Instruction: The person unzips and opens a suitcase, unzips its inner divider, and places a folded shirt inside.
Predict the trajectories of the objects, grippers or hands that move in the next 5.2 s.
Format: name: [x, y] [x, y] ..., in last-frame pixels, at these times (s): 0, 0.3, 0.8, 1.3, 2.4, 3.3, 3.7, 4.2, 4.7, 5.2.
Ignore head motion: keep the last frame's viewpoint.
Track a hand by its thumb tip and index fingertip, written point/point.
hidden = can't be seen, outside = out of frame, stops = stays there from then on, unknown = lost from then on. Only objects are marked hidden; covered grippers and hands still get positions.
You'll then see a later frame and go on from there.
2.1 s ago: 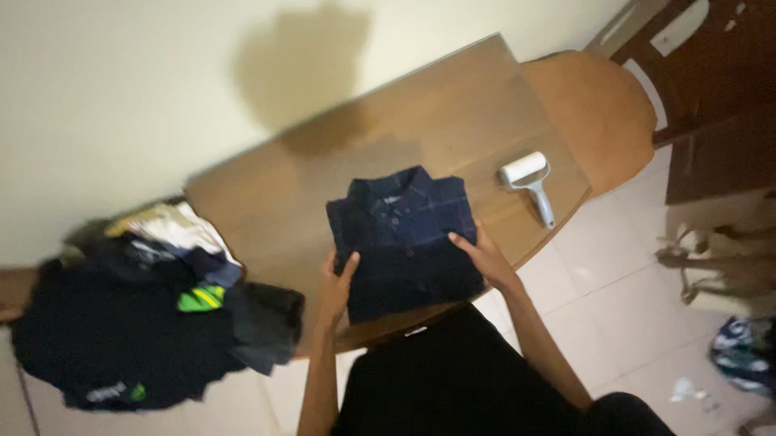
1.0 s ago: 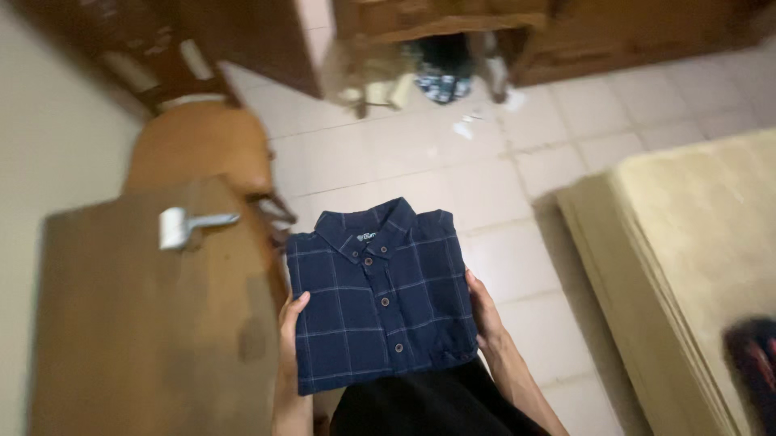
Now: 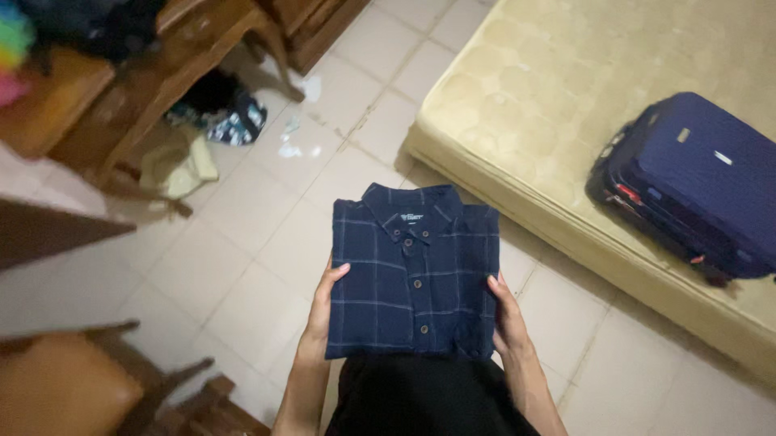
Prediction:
folded navy plaid shirt: [413, 279] [402, 252] [452, 229] [473, 217] [463, 217] [455, 192] stops
blue hard-shell suitcase: [694, 184] [694, 184] [694, 184] [694, 184] [694, 184] [694, 184] [694, 184] [766, 255] [768, 234] outside
left hand: [344, 266]/[353, 239] [331, 220]/[347, 205] [416, 179]/[425, 160] [453, 188]/[457, 172] [450, 202]/[450, 179] [550, 264]/[531, 241] [547, 270]/[547, 257] [541, 270]/[540, 260] [545, 258]/[536, 248] [583, 229]/[572, 219]
right hand: [490, 278]/[478, 252] [467, 259]/[471, 234] [509, 238]/[523, 226] [520, 221]/[531, 211] [530, 274]/[535, 269] [616, 309]/[620, 305] [612, 307]/[611, 304] [603, 306]/[611, 305] [624, 300]/[617, 302] [700, 274]/[687, 271]

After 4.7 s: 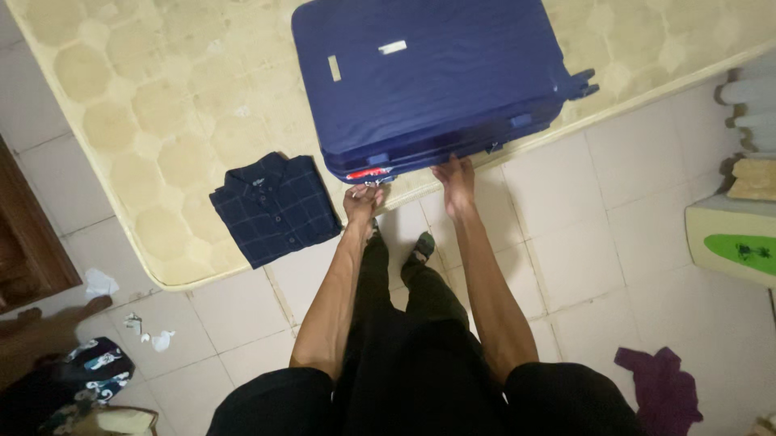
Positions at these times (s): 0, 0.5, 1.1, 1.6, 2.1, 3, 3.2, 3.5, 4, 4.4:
blue hard-shell suitcase: [428, 78] [439, 39] outside outside outside outside outside outside outside outside
left hand: [377, 185]/[364, 183] [367, 140]/[353, 141] [337, 66]/[319, 43] [325, 22]/[305, 8] outside outside outside [416, 3]/outside outside [320, 12]/[258, 1]
right hand: [453, 154]/[451, 159] [464, 91]/[457, 96] [446, 9]/[438, 13] outside outside outside outside outside outside outside

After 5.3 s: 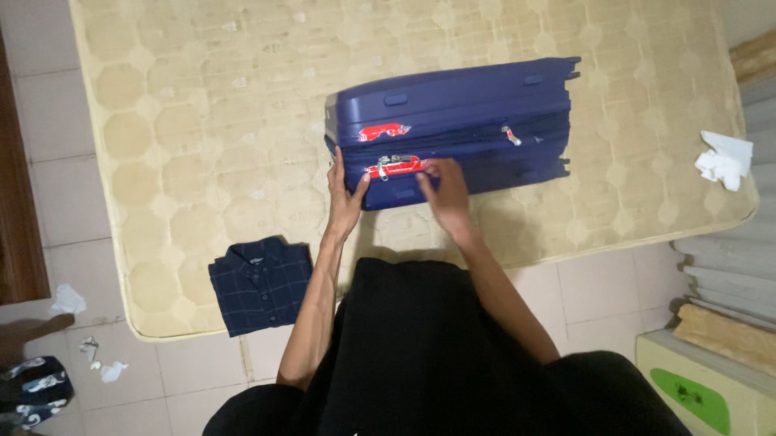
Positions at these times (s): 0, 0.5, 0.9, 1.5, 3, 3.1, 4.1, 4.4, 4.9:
blue hard-shell suitcase: [450, 133] [437, 131] [439, 130] [438, 132] [439, 133] [441, 133] [489, 129] [524, 132] [524, 128]
left hand: [368, 176]/[335, 147] [372, 174]/[344, 164] [349, 172]/[343, 166] [331, 174]/[329, 171] [316, 174]/[318, 172] [317, 172]/[319, 170] [431, 150]/[427, 146] [470, 146]/[466, 142] [450, 140]/[453, 140]
right hand: [419, 176]/[427, 166] [386, 172]/[388, 153] [386, 171]/[391, 152] [386, 170]/[391, 152] [396, 212]/[397, 149] [397, 211]/[400, 151] [521, 205]/[557, 130] [483, 181]/[527, 129] [478, 161]/[480, 147]

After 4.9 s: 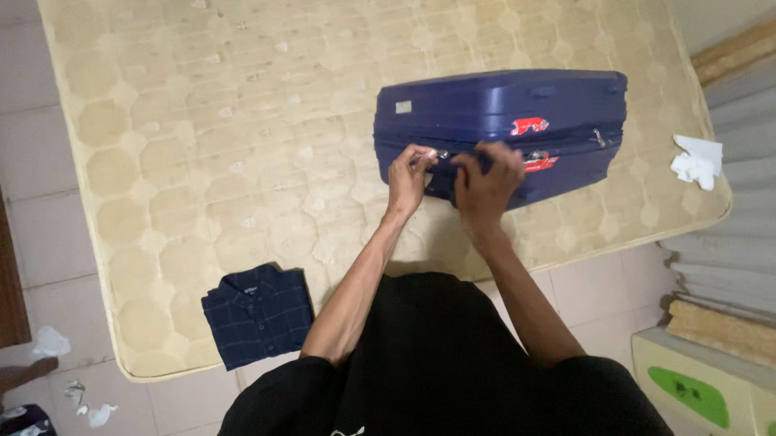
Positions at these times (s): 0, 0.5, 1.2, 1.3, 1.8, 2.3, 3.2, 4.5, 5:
blue hard-shell suitcase: [498, 137] [491, 133] [368, 138] [356, 151] [333, 165] [338, 170] [337, 166] [354, 164] [412, 161]
left hand: [431, 153]/[433, 152] [425, 144]/[426, 147] [426, 144]/[428, 144] [415, 158]/[416, 155] [391, 175]/[386, 175] [396, 191]/[392, 190] [372, 177]/[370, 175] [246, 183]/[243, 183] [314, 188]/[317, 188]
right hand: [458, 171]/[459, 157] [436, 189]/[438, 172] [418, 202]/[428, 180] [406, 214]/[417, 190] [424, 164]/[430, 146] [421, 144]/[426, 123] [401, 186]/[416, 172] [432, 186]/[438, 173] [502, 178]/[507, 166]

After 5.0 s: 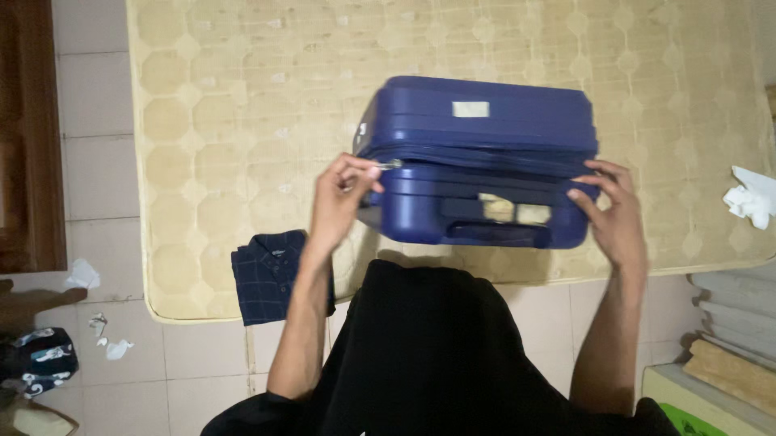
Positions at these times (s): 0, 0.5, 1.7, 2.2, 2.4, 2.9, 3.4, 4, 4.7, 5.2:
blue hard-shell suitcase: [477, 161] [511, 171] [514, 173] [516, 178] [516, 181] [513, 186] [510, 190] [520, 180] [531, 191] [534, 193]
left hand: [373, 171]/[374, 171] [496, 174]/[494, 170] [436, 182]/[435, 184] [394, 189]/[392, 189] [380, 189]/[376, 191] [368, 192]/[364, 191] [377, 199]/[375, 199] [422, 146]/[417, 121] [498, 151]/[502, 93] [494, 162]/[502, 91]
right hand: [567, 195]/[575, 183] [541, 161]/[543, 133] [590, 164]/[588, 138] [596, 166]/[596, 145] [601, 168]/[598, 148] [613, 168]/[610, 150] [597, 165]/[601, 151] [594, 181]/[597, 151] [550, 238]/[552, 240] [553, 250]/[558, 249]

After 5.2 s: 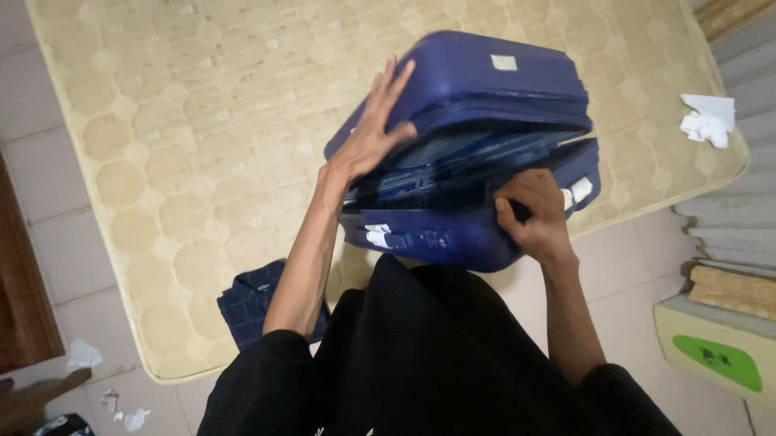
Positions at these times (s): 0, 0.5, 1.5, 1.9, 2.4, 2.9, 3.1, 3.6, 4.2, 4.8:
blue hard-shell suitcase: [464, 153] [459, 155] [453, 141] [457, 135] [417, 127] [385, 129] [365, 123] [344, 131] stops
left hand: [421, 133]/[410, 64] [344, 157]/[351, 90] [392, 190]/[352, 131] [398, 202]/[346, 147] [391, 193]/[335, 144] [368, 153]/[310, 116] [360, 148]/[295, 121] [349, 133]/[357, 112] [418, 195]/[397, 176] [411, 193]/[389, 173]
right hand: [495, 202]/[499, 200] [505, 206]/[516, 197] [555, 132]/[576, 100] [570, 107]/[581, 70] [430, 172]/[491, 129] [412, 165]/[450, 124] [403, 164]/[436, 114] [382, 149]/[411, 105] [413, 230]/[409, 226] [397, 223]/[390, 222]

